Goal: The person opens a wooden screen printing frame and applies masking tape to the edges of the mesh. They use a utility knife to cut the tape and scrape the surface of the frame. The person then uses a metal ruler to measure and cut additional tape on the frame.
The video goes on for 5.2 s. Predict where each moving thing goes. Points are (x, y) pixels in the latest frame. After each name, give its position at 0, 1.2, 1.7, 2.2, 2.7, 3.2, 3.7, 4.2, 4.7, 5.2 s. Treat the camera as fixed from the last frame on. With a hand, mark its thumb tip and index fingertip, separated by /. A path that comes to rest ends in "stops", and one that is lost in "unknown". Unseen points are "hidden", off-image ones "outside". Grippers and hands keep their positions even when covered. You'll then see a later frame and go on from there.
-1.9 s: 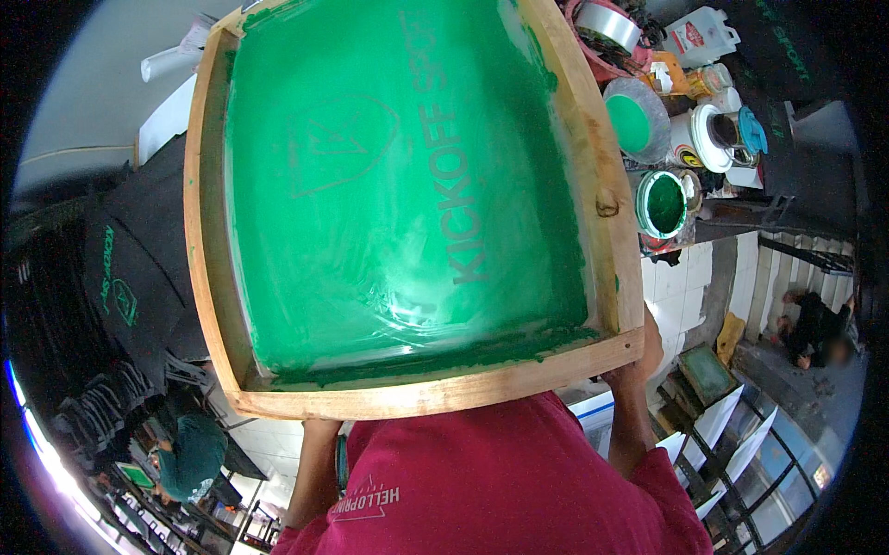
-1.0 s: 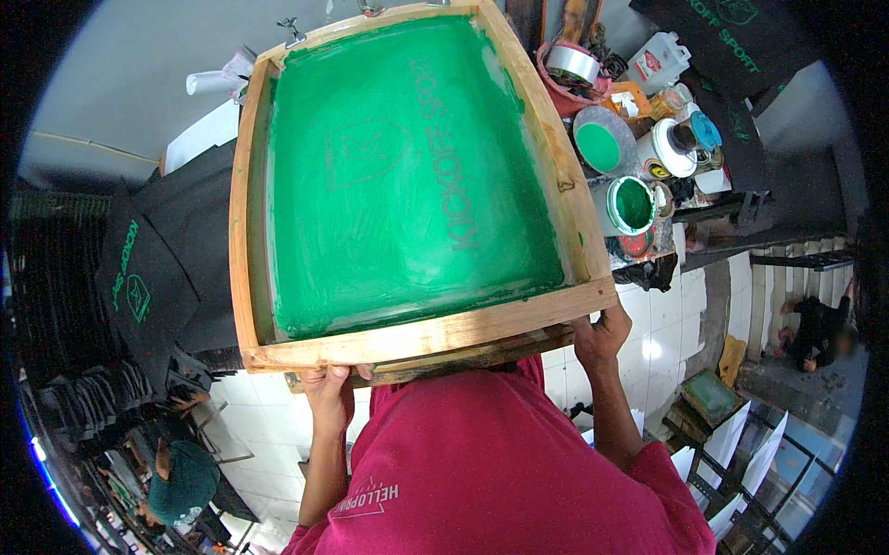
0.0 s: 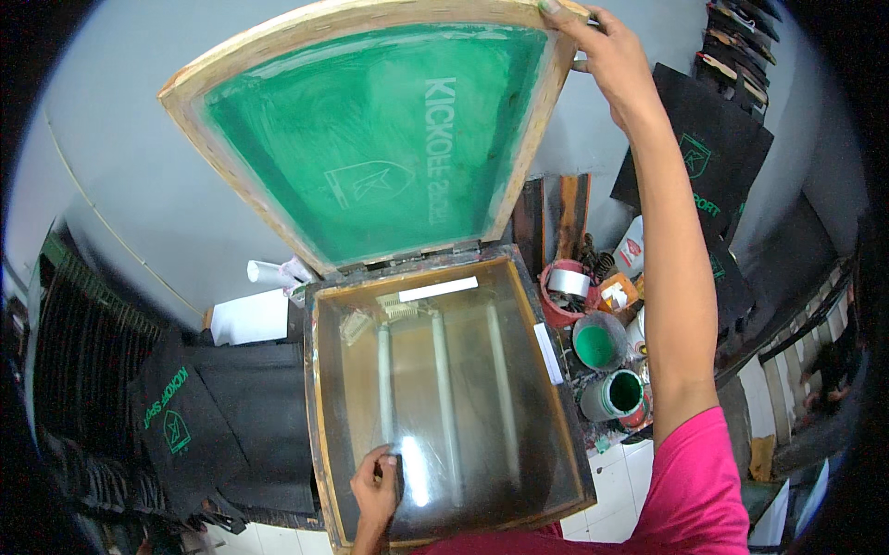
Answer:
wooden screen printing frame with green mesh: (389, 140) (381, 129) (384, 127) (383, 126) (377, 127) (376, 124) (377, 123) (375, 130) stops
right hand: (549, 7)/(571, 11) outside/(544, 4) outside/(542, 4) outside outside/(510, 1) outside outside (545, 48)/(554, 54) (499, 355)/(502, 365) (528, 436)/(533, 437)

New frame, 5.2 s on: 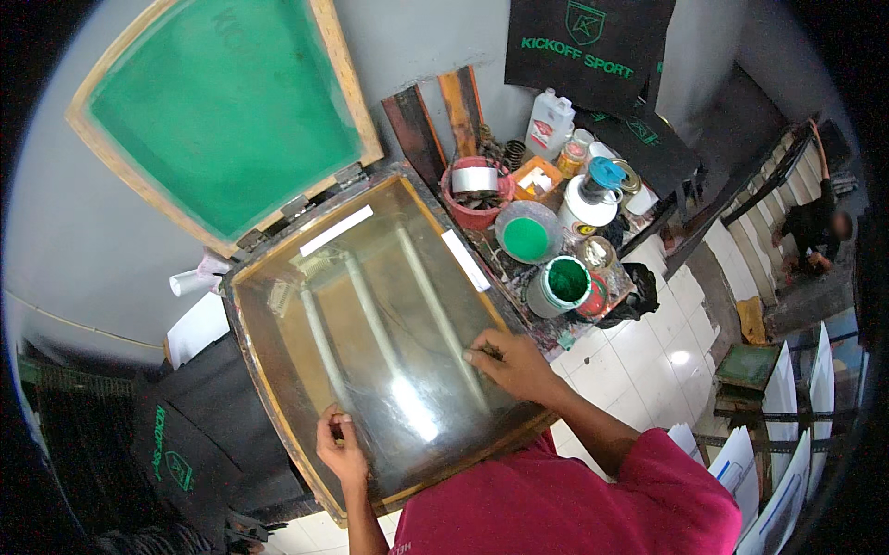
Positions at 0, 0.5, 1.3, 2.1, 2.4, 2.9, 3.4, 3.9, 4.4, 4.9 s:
roll of clear tape: (474, 180) (470, 178) (432, 369) (421, 418) (435, 425) (458, 448) (454, 443) stops
left hand: (345, 417)/(336, 407) (347, 414)/(337, 403) (372, 387)/(387, 359) (365, 413)/(401, 391) (388, 429)/(405, 410) (416, 456)/(435, 444) (414, 458)/(433, 442) (415, 464)/(433, 440) (413, 466)/(434, 445) (411, 455)/(421, 434)
right hand: (469, 355)/(477, 354) (476, 180)/(473, 161) (476, 380)/(445, 339) (459, 423)/(448, 415) (468, 423)/(462, 416) (483, 435)/(476, 429) (478, 429)/(461, 426) (476, 430)/(464, 429) (479, 430)/(463, 429) (482, 423)/(460, 422)

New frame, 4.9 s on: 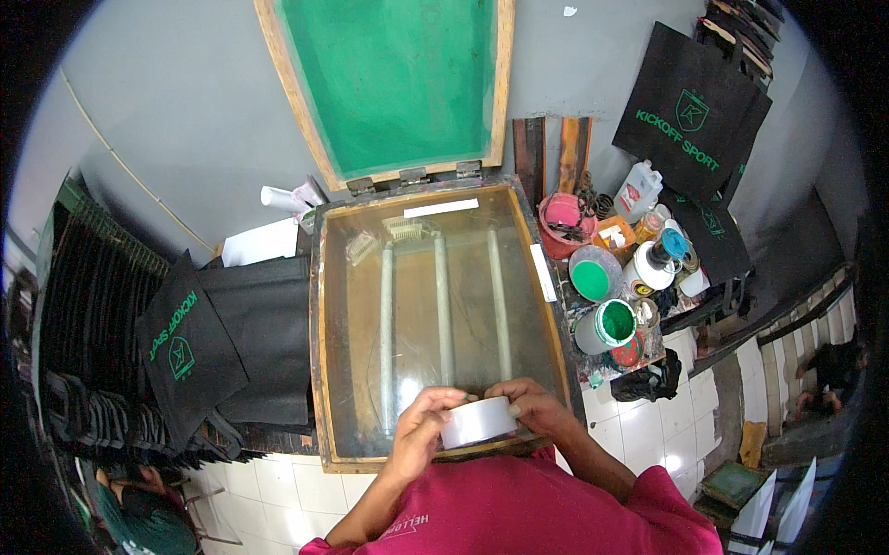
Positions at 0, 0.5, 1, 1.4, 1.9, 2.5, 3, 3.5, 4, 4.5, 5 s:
roll of clear tape: (478, 422) (484, 420) (484, 416) (483, 419) (478, 409) (477, 411) (439, 394) (434, 399) (443, 359) (481, 396) (514, 422)
left hand: (445, 414)/(462, 397) (447, 419)/(454, 411) (447, 418)/(446, 405) (450, 429)/(443, 408) (445, 405)/(449, 385) (438, 404)/(443, 399) (425, 390)/(426, 378) (438, 399)/(432, 373) (451, 368)/(448, 348) (494, 402)/(480, 387) (528, 424)/(510, 417)
right hand: (513, 411)/(489, 409) (523, 404)/(492, 403) (518, 398)/(484, 400) (514, 395)/(487, 395) (517, 383)/(482, 391) (506, 381)/(479, 391) (448, 393)/(447, 380) (453, 387)/(456, 380) (485, 345)/(489, 348) (520, 389)/(524, 389) (541, 412)/(545, 409)

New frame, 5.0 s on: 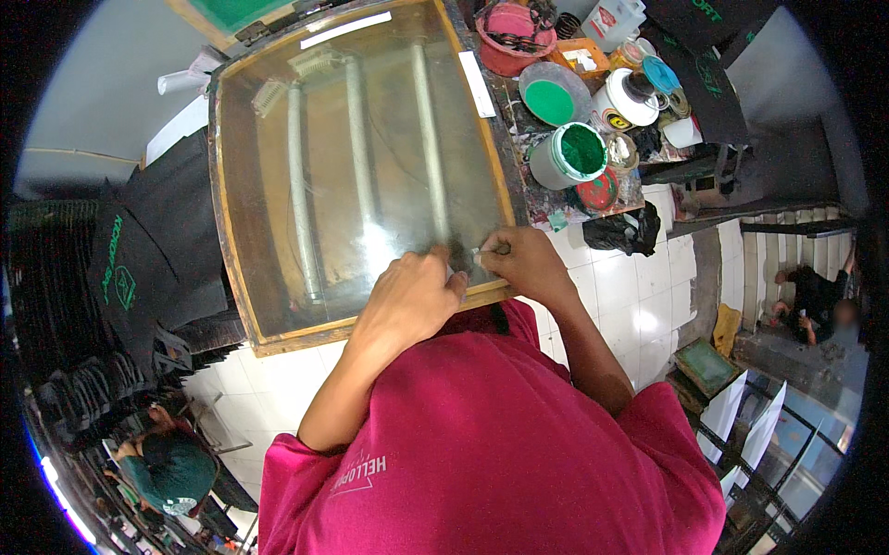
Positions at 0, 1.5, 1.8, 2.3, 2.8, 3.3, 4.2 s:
right hand: (485, 259)/(492, 255) (486, 263)/(504, 254) (489, 267)/(505, 257) (482, 254)/(498, 248) (482, 256)/(495, 251) (486, 275)/(500, 268) (483, 277)/(496, 270)

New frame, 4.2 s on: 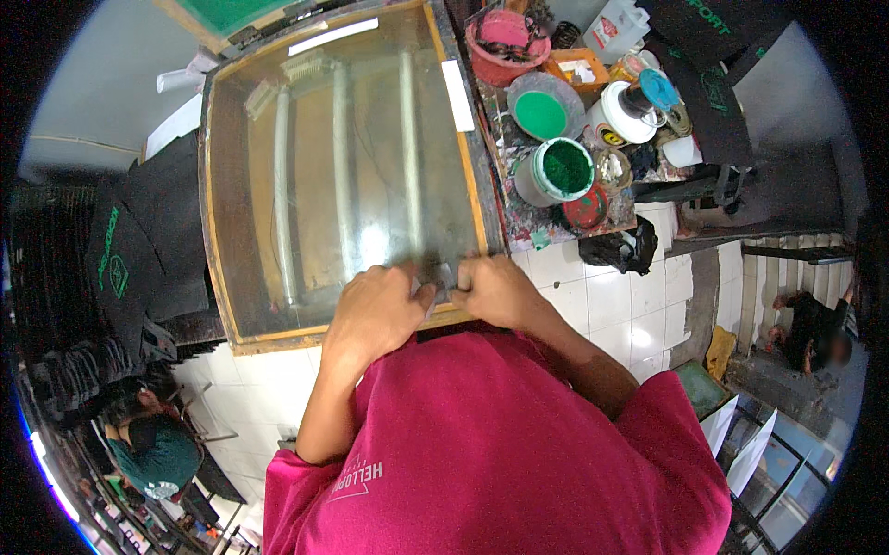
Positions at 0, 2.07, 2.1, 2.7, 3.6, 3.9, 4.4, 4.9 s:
roll of clear tape: (417, 287) (417, 292) (417, 293) (422, 292) (424, 298) (423, 295) (418, 302) (331, 312)
red utility knife: hidden (481, 292) (482, 299) (454, 306) (459, 297) (461, 238) (449, 236) (509, 243)
left hand: (428, 288)/(411, 284) (432, 319)/(402, 294) (432, 319)/(402, 295) (431, 314)/(405, 291) (441, 314)/(407, 291) (438, 312)/(405, 291) (436, 320)/(407, 302) (354, 329)/(328, 276)
right hand: (454, 295)/(469, 287) (481, 322)/(487, 308) (478, 326)/(484, 311) (455, 341)/(465, 317) (452, 321)/(468, 302) (447, 268)/(476, 249) (442, 266)/(467, 242) (485, 252)/(495, 243)

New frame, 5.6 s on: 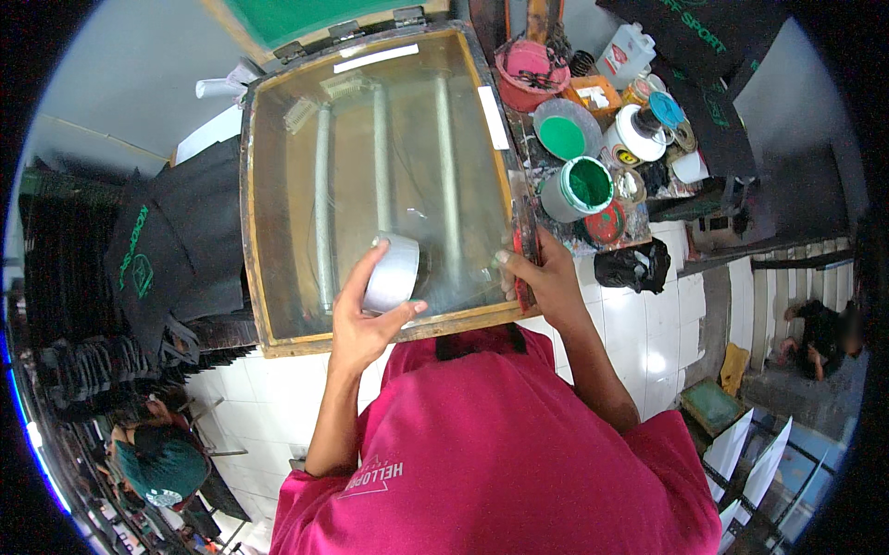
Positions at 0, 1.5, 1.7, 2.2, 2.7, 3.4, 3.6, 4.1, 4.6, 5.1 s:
roll of clear tape: (392, 273) (254, 226) (255, 227) (214, 209) (209, 215) stops
red utility knife: (524, 247) (558, 234) (556, 235) (555, 232) (550, 230) (524, 249) (524, 243) (525, 240) (535, 260) (532, 277)
left hand: (421, 305)/(384, 243) (285, 246)/(257, 216) (289, 244)/(272, 226) (242, 221)/(232, 211) (234, 220)/(211, 204) (413, 278)/(405, 255) (422, 276)/(413, 257) (415, 272)/(410, 257) (408, 277)/(406, 259) (449, 318)/(452, 303)
right hand: (501, 256)/(507, 243) (554, 210)/(556, 213) (552, 210)/(554, 213) (554, 209)/(553, 213) (552, 208)/(553, 210) (524, 223)/(522, 216) (520, 226)/(518, 212) (519, 224)/(514, 214) (529, 247)/(526, 235) (532, 286)/(526, 268)

